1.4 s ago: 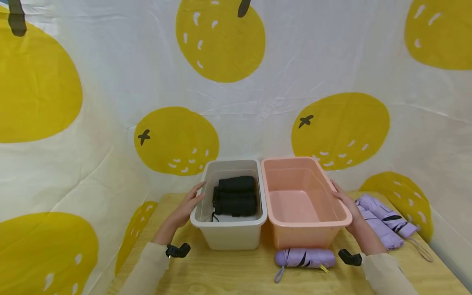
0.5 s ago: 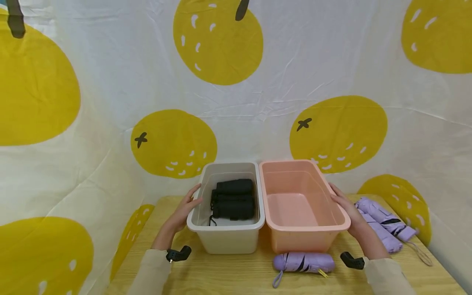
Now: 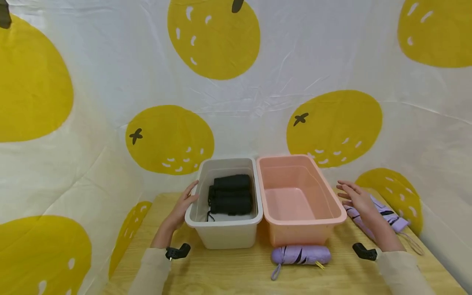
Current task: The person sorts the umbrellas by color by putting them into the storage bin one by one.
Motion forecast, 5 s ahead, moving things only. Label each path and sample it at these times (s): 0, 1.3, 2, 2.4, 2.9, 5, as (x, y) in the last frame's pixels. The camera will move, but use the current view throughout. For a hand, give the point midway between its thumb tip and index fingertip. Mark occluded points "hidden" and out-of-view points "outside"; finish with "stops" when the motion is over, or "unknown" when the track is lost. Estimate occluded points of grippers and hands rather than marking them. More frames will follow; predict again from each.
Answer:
purple folded umbrella with black marks: (364, 224) hidden (364, 219) (361, 194) (336, 173) hidden

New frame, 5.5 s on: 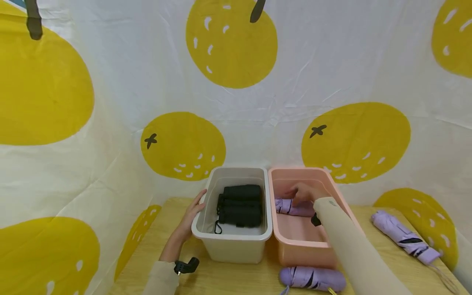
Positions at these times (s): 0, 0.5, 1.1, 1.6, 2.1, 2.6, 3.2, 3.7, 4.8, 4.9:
purple folded umbrella with black marks: (404, 237) (404, 237) (404, 237) (404, 237) (409, 242) (404, 235) (404, 230) (393, 206) (319, 187) (310, 191)

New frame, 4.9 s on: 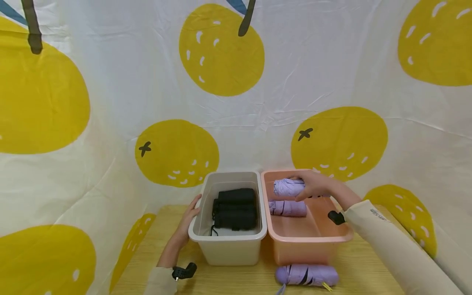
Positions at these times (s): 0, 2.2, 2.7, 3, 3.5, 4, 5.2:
purple folded umbrella with black marks: (297, 188) (293, 217) stops
purple folded umbrella with yellow tag: (307, 275) (307, 275) (307, 275) (307, 275) (307, 275) (307, 275) (319, 280)
right hand: (290, 191) (286, 212) (282, 202) (284, 184) (319, 205) (322, 262) (313, 282)

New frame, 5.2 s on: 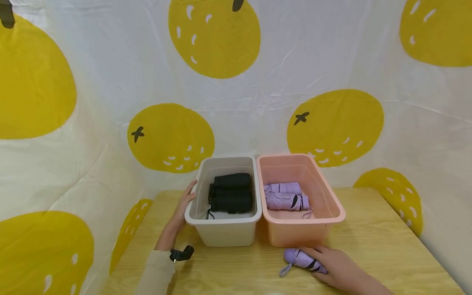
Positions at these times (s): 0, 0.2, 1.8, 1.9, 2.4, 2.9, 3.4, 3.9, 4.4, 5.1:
purple folded umbrella with yellow tag: (311, 262) (332, 266) (364, 221) (365, 221) (365, 221) (371, 200) (354, 166) (311, 159) (292, 167) (284, 179)
right hand: (306, 265) (329, 268) (362, 215) (363, 215) (362, 216) (369, 194) (349, 163) (306, 159) (288, 167) (280, 180)

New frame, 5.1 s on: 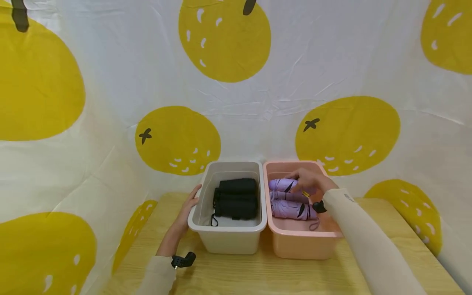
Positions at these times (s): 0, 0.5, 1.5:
purple folded umbrella with yellow tag: (292, 186) (292, 191) (293, 196)
right hand: (287, 187) (288, 193) (287, 172)

